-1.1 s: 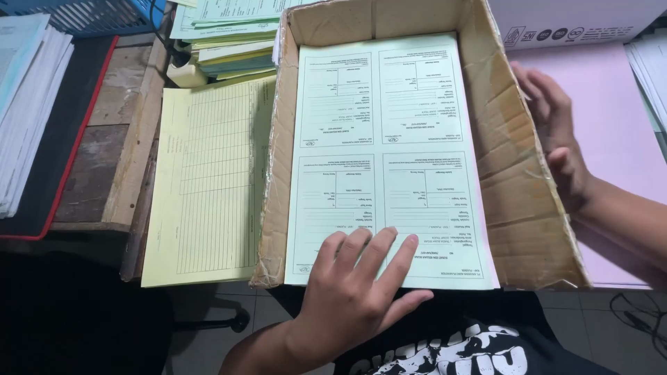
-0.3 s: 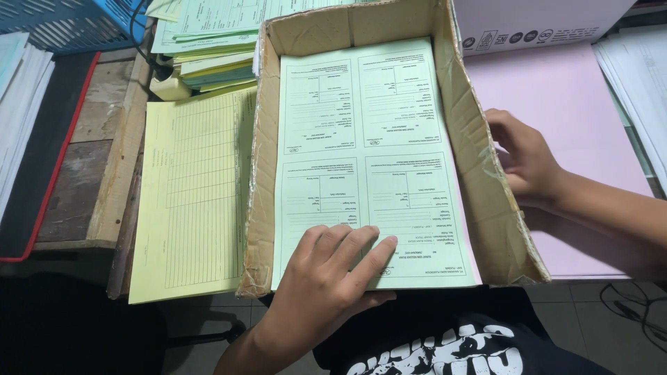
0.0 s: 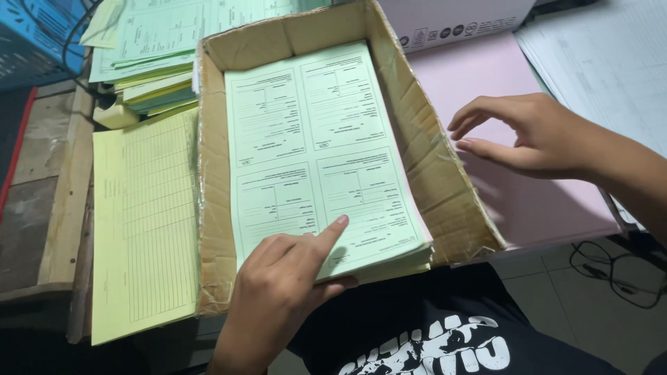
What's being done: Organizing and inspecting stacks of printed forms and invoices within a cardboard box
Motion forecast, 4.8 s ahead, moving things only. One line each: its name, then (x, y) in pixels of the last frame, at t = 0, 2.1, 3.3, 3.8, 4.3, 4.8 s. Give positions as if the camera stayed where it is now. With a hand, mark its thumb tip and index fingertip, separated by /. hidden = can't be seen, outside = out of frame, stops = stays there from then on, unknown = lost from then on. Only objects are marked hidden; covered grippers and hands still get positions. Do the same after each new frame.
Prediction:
white printed form sheet: (604, 68) (521, 150) (309, 170) (307, 170) (309, 197) (308, 166)
left hand: (354, 280)/(342, 222) (329, 248)/(336, 232) (333, 343)/(315, 315) (353, 287)/(341, 277) (348, 302)/(365, 299) (373, 289)/(361, 254)
right hand: (465, 148)/(452, 134) (460, 43)/(466, 62) (269, 160)/(207, 85) (425, 24)/(428, 6) (398, 60)/(404, 59) (393, 61)/(398, 57)

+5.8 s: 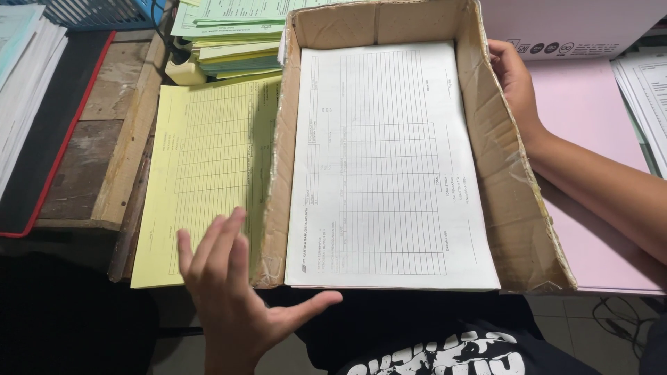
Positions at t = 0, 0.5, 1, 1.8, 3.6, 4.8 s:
white printed form sheet: (386, 161) (394, 161) (397, 147) (392, 162) (397, 156) hidden
pink paper sheet: (584, 130) (584, 130) (584, 130) (584, 130) (644, 110) (380, 164)
left hand: (343, 297)/(248, 238) (446, 287)/(441, 257) (433, 278)/(411, 226) (417, 298)/(415, 240) (416, 300)/(416, 237) (315, 255)/(319, 261)
right hand: (464, 75)/(473, 48) (465, 78)/(477, 47) (466, 79)/(478, 45) (482, 99)/(490, 39) (651, 143)/(619, 112) (403, 307)/(355, 213)

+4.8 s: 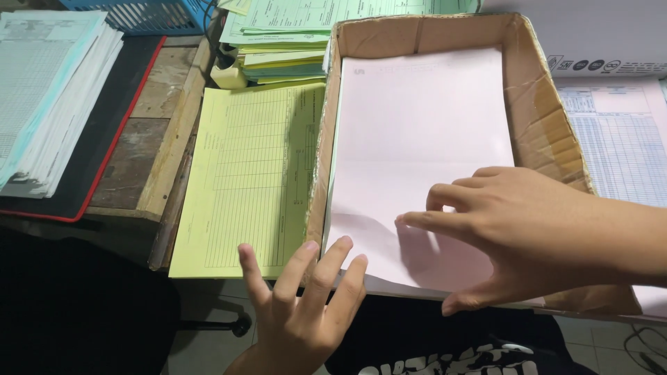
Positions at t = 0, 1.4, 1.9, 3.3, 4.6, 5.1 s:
pink paper sheet: (427, 172) (413, 176) (410, 179) (404, 183) (400, 188) (402, 180)
left hand: (359, 257)/(362, 263) (394, 297)/(376, 283) (406, 299)/(376, 288) (409, 302)/(370, 293) (401, 290)/(370, 294) (408, 300)/(368, 295)
right hand: (443, 315)/(394, 219) (457, 314)/(395, 251) (458, 305)/(403, 247) (446, 304)/(407, 253) (445, 299)/(413, 259) (444, 298)/(416, 255)

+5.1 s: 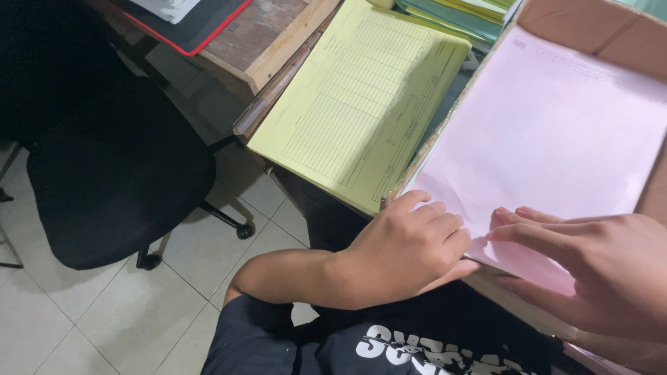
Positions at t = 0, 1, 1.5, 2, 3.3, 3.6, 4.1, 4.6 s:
left hand: (479, 269)/(444, 245) (486, 257)/(461, 236) stops

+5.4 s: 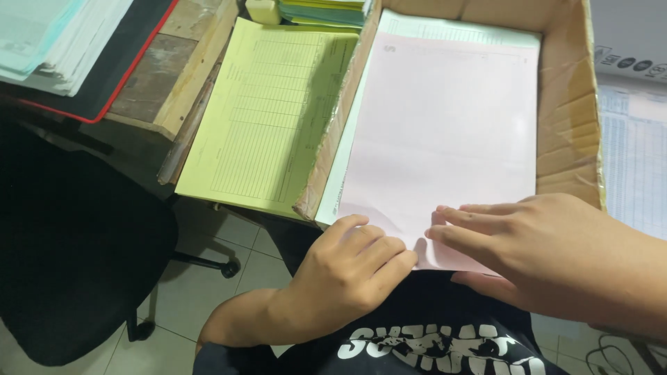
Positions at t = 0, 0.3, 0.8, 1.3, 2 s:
pink paper sheet: (443, 151) (448, 140) (449, 133) (441, 127) (441, 127)
yellow printed form sheet: (271, 115) (271, 115) (271, 115) (271, 115) (270, 90)
left hand: (403, 241)/(404, 252) (395, 223)/(404, 226) (293, 214)/(275, 186) (302, 182)/(291, 144) (242, 147)/(245, 129)
right hand: (460, 282)/(433, 234) (517, 267)/(484, 234) (480, 310)/(459, 217) (466, 163)/(456, 114) (452, 104)/(453, 60)

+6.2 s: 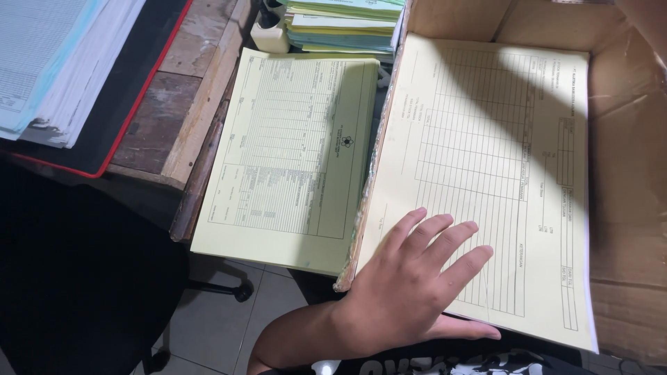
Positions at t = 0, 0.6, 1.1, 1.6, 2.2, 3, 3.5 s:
yellow printed form sheet: (485, 182) (491, 193) (429, 127) stops
green four-panel form sheet: hidden hidden (496, 44) (515, 163) (528, 181) (525, 188) (523, 187)
left hand: (499, 343)/(482, 249) (505, 354)/(488, 259) (509, 369)/(508, 337) (513, 288)/(525, 279) (503, 302)/(515, 312) (524, 339)/(507, 297) (506, 314)/(504, 289)

